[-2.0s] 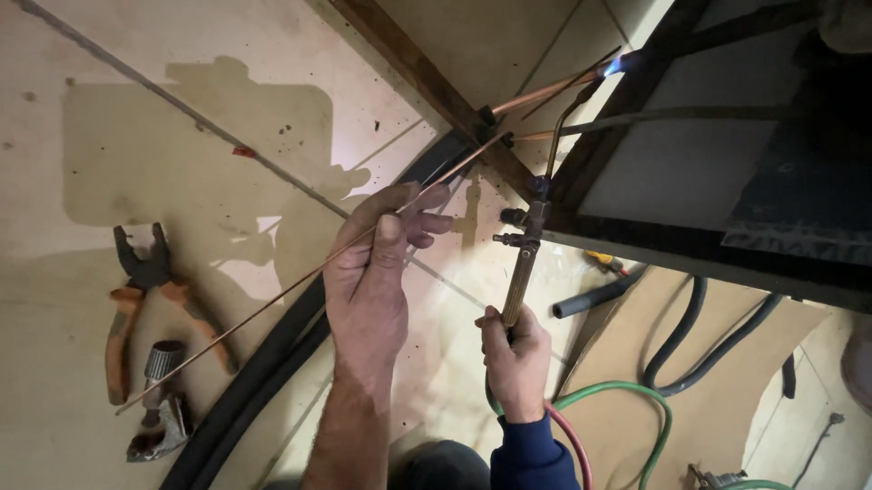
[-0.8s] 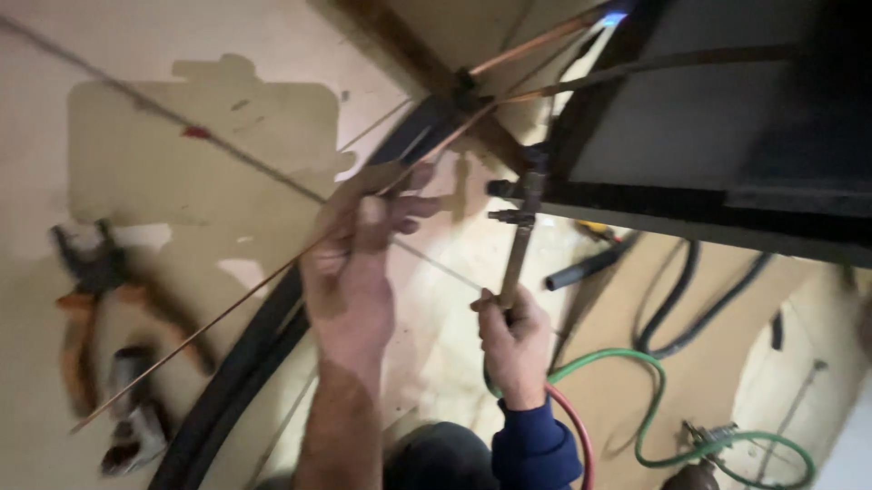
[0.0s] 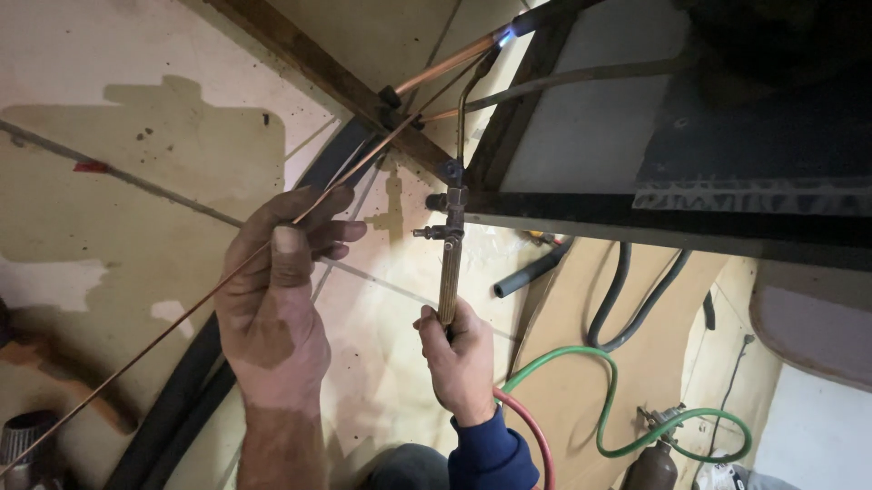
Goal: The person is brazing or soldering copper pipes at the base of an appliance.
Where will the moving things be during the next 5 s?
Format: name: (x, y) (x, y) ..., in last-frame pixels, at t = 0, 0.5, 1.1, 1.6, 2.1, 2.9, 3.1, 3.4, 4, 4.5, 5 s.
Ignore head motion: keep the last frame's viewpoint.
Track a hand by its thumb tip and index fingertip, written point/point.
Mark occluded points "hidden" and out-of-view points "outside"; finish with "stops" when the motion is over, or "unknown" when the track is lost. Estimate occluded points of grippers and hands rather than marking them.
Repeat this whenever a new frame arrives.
thin copper brazing rod: (263, 249) (251, 259) (255, 259) (248, 268) (245, 280) stops
right hand: (425, 316)/(422, 324) (429, 320)/(421, 320) (431, 309)/(424, 319) (436, 318)/(427, 306) (418, 313)/(411, 327) stops

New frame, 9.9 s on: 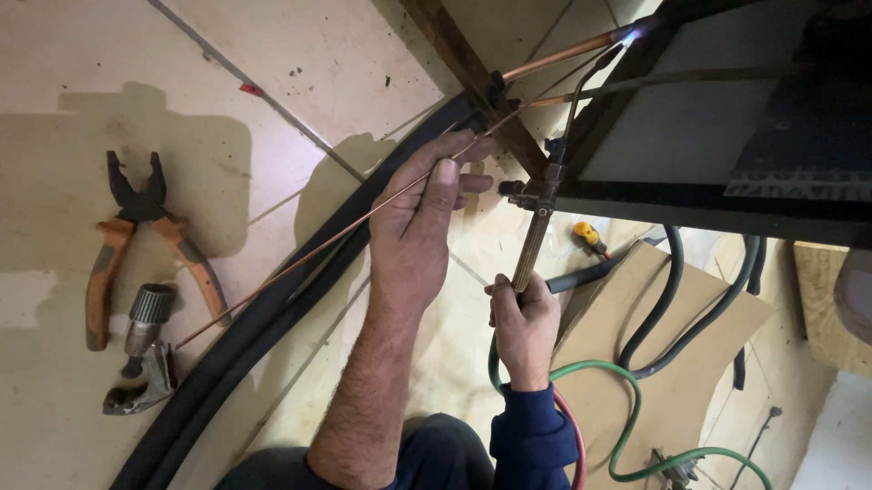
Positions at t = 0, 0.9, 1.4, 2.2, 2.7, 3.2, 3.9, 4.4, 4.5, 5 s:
thin copper brazing rod: (401, 192) (399, 192) (399, 193) (401, 192) (401, 194) (407, 203) (385, 204) (406, 209) (414, 214) (418, 231)
left hand: (448, 167)/(469, 138) (447, 167)/(470, 140) (447, 166)/(468, 137) (446, 165)/(470, 136) (445, 164)/(470, 133) (460, 165)/(485, 142) (452, 171)/(471, 138) (465, 175)/(482, 136) (473, 177)/(495, 146) (489, 188)/(504, 154)

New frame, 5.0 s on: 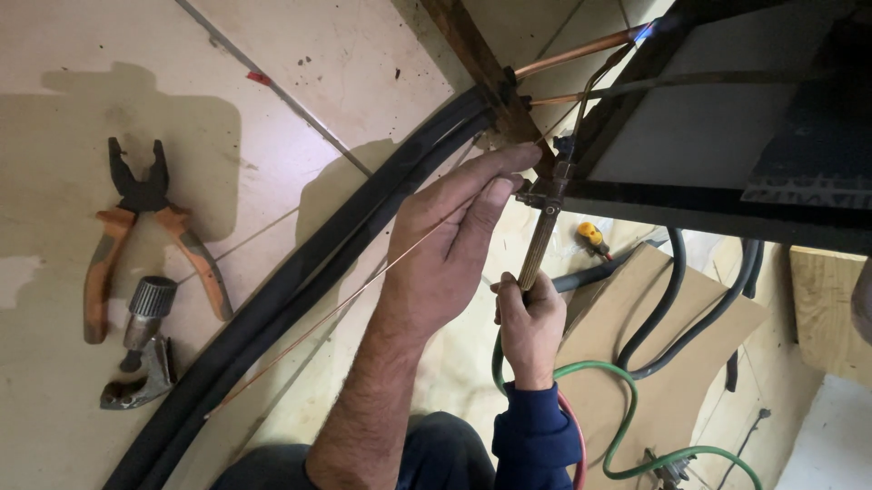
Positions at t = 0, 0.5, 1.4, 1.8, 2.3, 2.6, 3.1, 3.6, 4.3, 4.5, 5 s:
thin copper brazing rod: (432, 231) (425, 229) (415, 213) (414, 213) (414, 213) (416, 213) (423, 213) (376, 209) (349, 210) stops
left hand: (507, 190)/(523, 155) (498, 184)/(515, 150) (484, 175)/(500, 135) (480, 171)/(502, 138) (481, 173)/(503, 140) (484, 175)/(505, 144) (488, 176)/(505, 137) (450, 162)/(465, 119) (434, 154)/(451, 117) stops

